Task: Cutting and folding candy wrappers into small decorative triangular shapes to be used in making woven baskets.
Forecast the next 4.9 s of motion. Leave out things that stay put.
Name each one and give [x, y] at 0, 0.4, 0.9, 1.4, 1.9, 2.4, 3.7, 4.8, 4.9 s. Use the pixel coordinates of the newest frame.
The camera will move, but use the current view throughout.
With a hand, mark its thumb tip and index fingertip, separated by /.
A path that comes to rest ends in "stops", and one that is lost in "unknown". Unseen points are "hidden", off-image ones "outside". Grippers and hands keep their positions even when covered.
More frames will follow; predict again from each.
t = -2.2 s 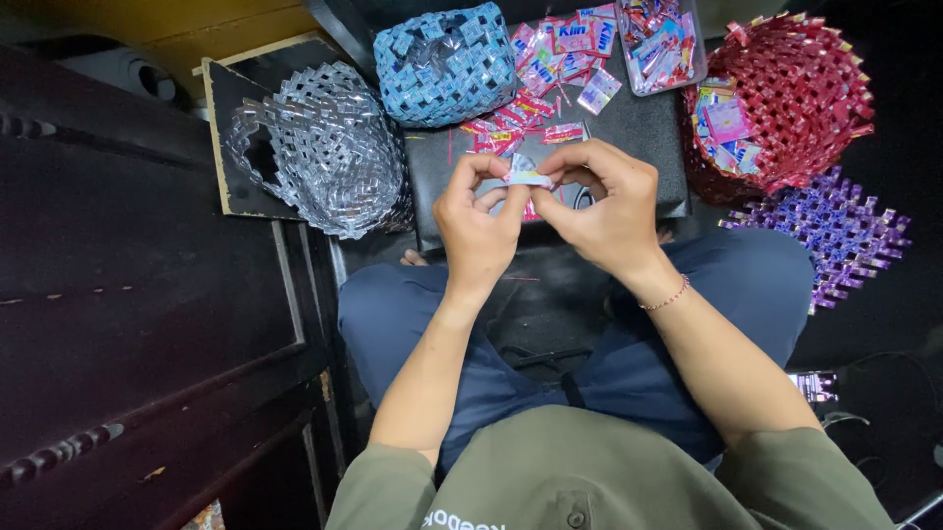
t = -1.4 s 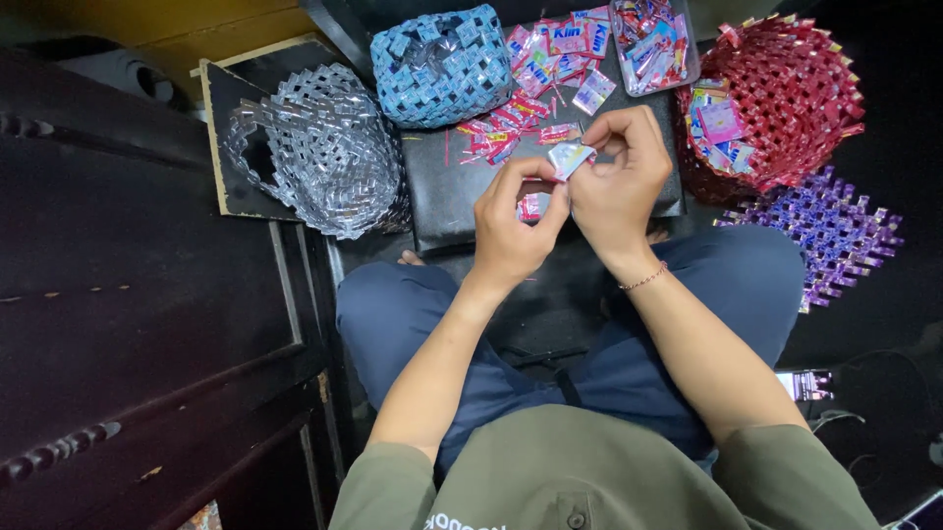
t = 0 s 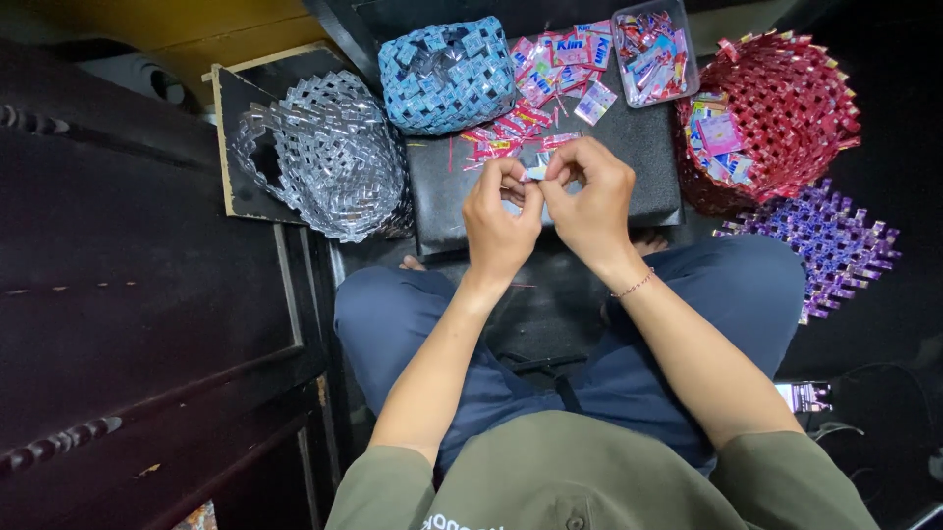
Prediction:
small wrapper with silver foil lining: [535, 172] [524, 177] [540, 181] [522, 181] [527, 193] [527, 177] [535, 179] [554, 188] [554, 195]
left hand: [529, 179]/[523, 179] [515, 185]/[512, 176] [539, 191]/[531, 180] [520, 184]/[510, 178] [520, 195]/[523, 181] [509, 191]/[528, 186] [529, 180]/[538, 183] [543, 189]/[533, 180] [544, 194]/[538, 186]
right hand: [552, 173]/[550, 177] [532, 191]/[532, 161] [535, 192]/[546, 173] [534, 201]/[531, 176] [530, 217]/[538, 201] [546, 183]/[547, 183] [551, 172]/[551, 189] [586, 160]/[581, 183] [586, 161]/[576, 191]

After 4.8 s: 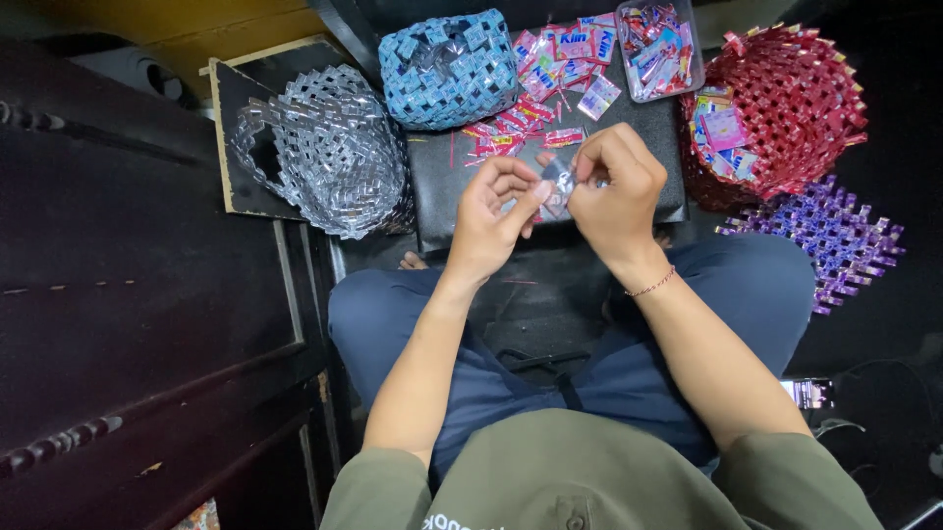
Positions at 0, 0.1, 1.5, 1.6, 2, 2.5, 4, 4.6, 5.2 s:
small wrapper with silver foil lining: [556, 184] [555, 191] [523, 196] [524, 199] [533, 201] [519, 192] [539, 165] [541, 157] [546, 163]
left hand: [544, 185]/[534, 176] [546, 190]/[539, 182] [507, 168]/[517, 182] [511, 171]/[519, 187] [524, 172]/[528, 200] [509, 172]/[513, 185] [515, 172]/[509, 153] [511, 162]/[504, 151] [512, 162]/[513, 133]
right hand: [588, 155]/[583, 179] [588, 156]/[578, 188] [548, 183]/[551, 171] [544, 188]/[550, 177] [564, 187]/[569, 212] [543, 197]/[547, 173] [559, 166]/[562, 141] [565, 138]/[577, 134] [566, 146]/[566, 136]

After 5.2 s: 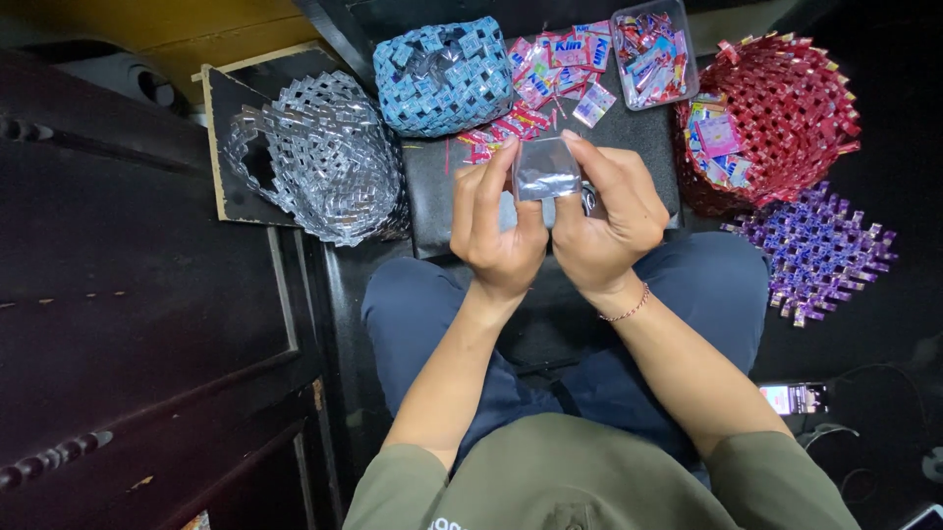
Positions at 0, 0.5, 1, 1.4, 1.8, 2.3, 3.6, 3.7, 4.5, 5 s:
small wrapper with silver foil lining: [547, 168] [549, 179] [546, 215] [548, 216] [541, 223] [551, 195] [536, 187] [534, 195] [543, 202] [553, 203]
left hand: [513, 167]/[514, 138] [538, 186]/[547, 167] [554, 246]/[543, 219] [549, 241]/[540, 221] [537, 239]/[534, 226] [517, 180]/[530, 205] [502, 178]/[516, 170] [500, 182]/[513, 172] [534, 213]/[525, 202] [534, 211]/[527, 205]
right hand: [566, 151]/[566, 141] [558, 168]/[560, 170] [551, 208]/[556, 207] [548, 223]/[562, 217] [534, 243]/[551, 220] [585, 163]/[567, 202] [568, 178]/[554, 190] [566, 184]/[553, 196] [578, 189]/[570, 206] [581, 188]/[573, 205]

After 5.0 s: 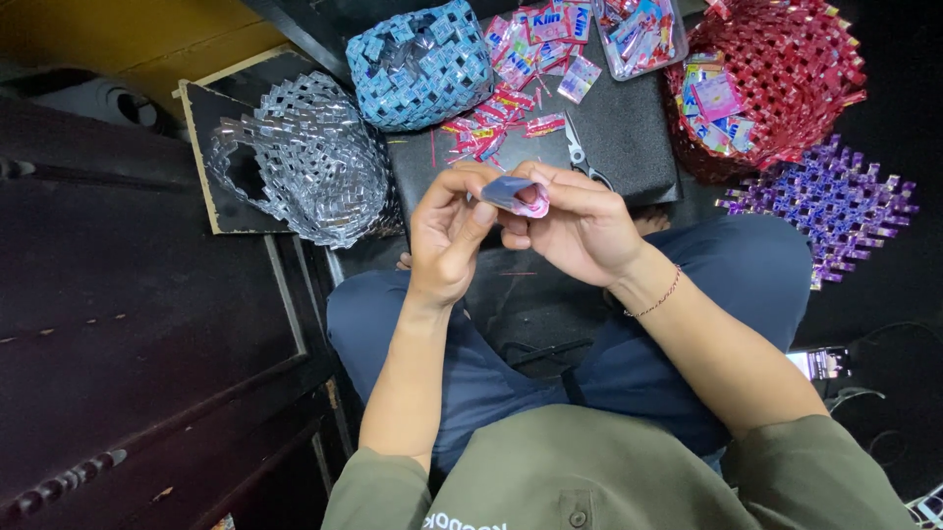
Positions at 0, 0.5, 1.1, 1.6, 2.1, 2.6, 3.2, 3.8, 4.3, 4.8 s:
small wrapper with silver foil lining: [516, 196] [514, 203] [502, 198] [509, 192] [516, 197] [522, 195] [516, 207] [517, 213] [512, 190] [523, 246]
left hand: [495, 206]/[489, 200] [485, 206]/[472, 188] [483, 210]/[444, 178] [493, 204]/[449, 192] [500, 206]/[463, 187] [495, 193]/[491, 173] [489, 189]/[505, 193] [480, 184]/[498, 204] [507, 211]/[491, 181] [504, 230]/[507, 247]
right hand: [543, 177]/[537, 195] [542, 175]/[531, 198] [534, 175]/[516, 195] [531, 173]/[531, 204] [540, 168]/[526, 195] [545, 158]/[524, 186] [537, 165]/[520, 192] [537, 170]/[528, 196] [514, 229]/[521, 182] [531, 234]/[546, 237]

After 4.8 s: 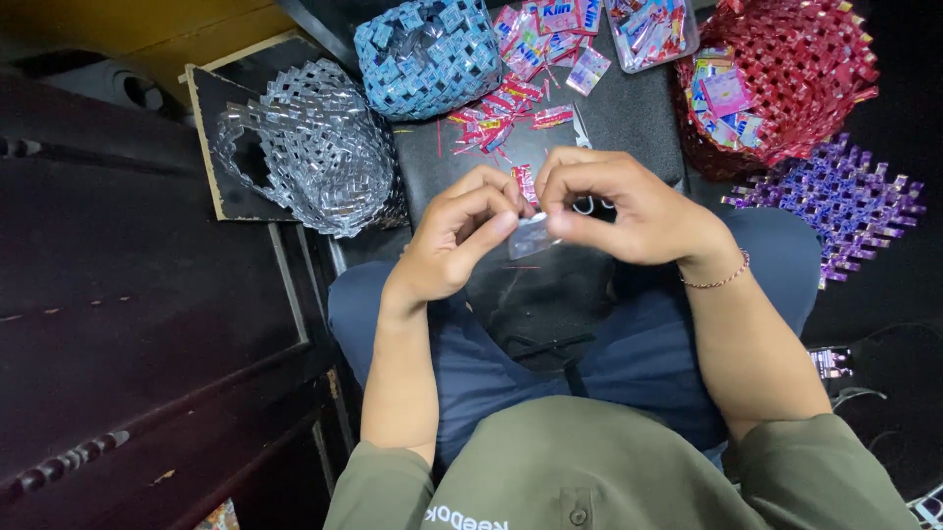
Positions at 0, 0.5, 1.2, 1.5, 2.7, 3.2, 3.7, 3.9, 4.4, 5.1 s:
small wrapper with silver foil lining: [532, 236] [521, 182] [510, 134] [512, 158] [535, 190] [542, 178] [535, 189] [538, 185] [546, 189] [533, 189]
left hand: [513, 220]/[515, 237] [513, 187]/[504, 185] [499, 161]/[495, 153] [499, 164]/[489, 118] [529, 179]/[533, 177] [508, 182]/[527, 162] [512, 179]/[517, 151] [515, 180]/[513, 163] [513, 182]/[514, 169] [507, 179]/[506, 163]
right hand: [540, 224]/[555, 227] [540, 158]/[539, 139] [526, 157]/[530, 144] [538, 172]/[536, 171] [541, 194]/[532, 191] [544, 192]/[541, 162] [545, 189]/[540, 176] [541, 182]/[535, 173] [544, 191]/[541, 175] [536, 182]/[528, 169]

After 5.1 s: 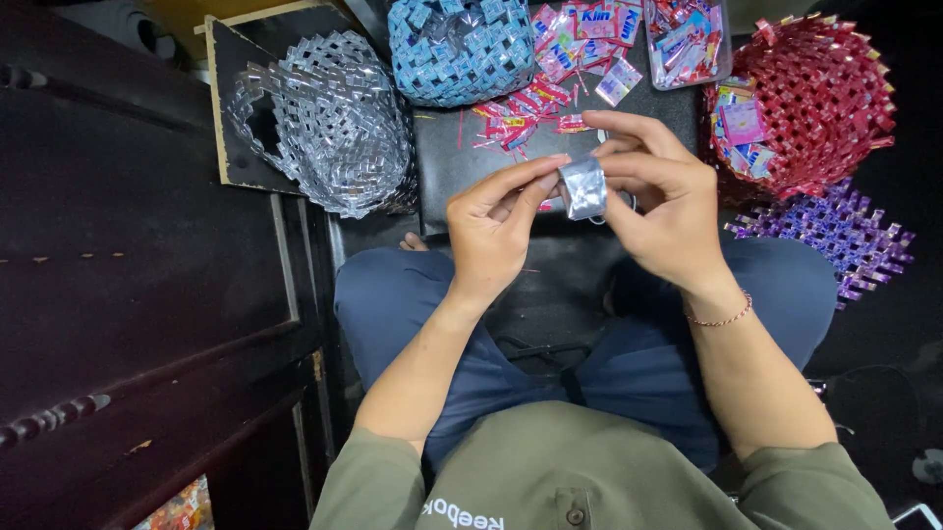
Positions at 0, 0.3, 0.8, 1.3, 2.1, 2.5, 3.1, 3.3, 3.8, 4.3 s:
small wrapper with silver foil lining: [582, 188] [591, 189] [592, 185] [583, 190] [586, 190] [577, 194] [578, 193] [572, 167] [577, 176] [577, 186]
left hand: [557, 174]/[560, 158] [564, 179]/[568, 162] [564, 178]/[571, 159] [565, 178]/[571, 161] [572, 188]/[573, 159] [564, 188]/[564, 167] [557, 182]/[560, 175] [548, 174]/[540, 166] [538, 170]/[563, 138] [549, 201]/[559, 156]
right hand: [585, 182]/[580, 167] [580, 182]/[582, 168] [585, 173]/[587, 165] [578, 177]/[586, 174] [581, 176]/[586, 176] [574, 185]/[581, 185] [575, 187]/[579, 190] [587, 175]/[580, 174] [612, 159]/[593, 176] [614, 185]/[587, 185]

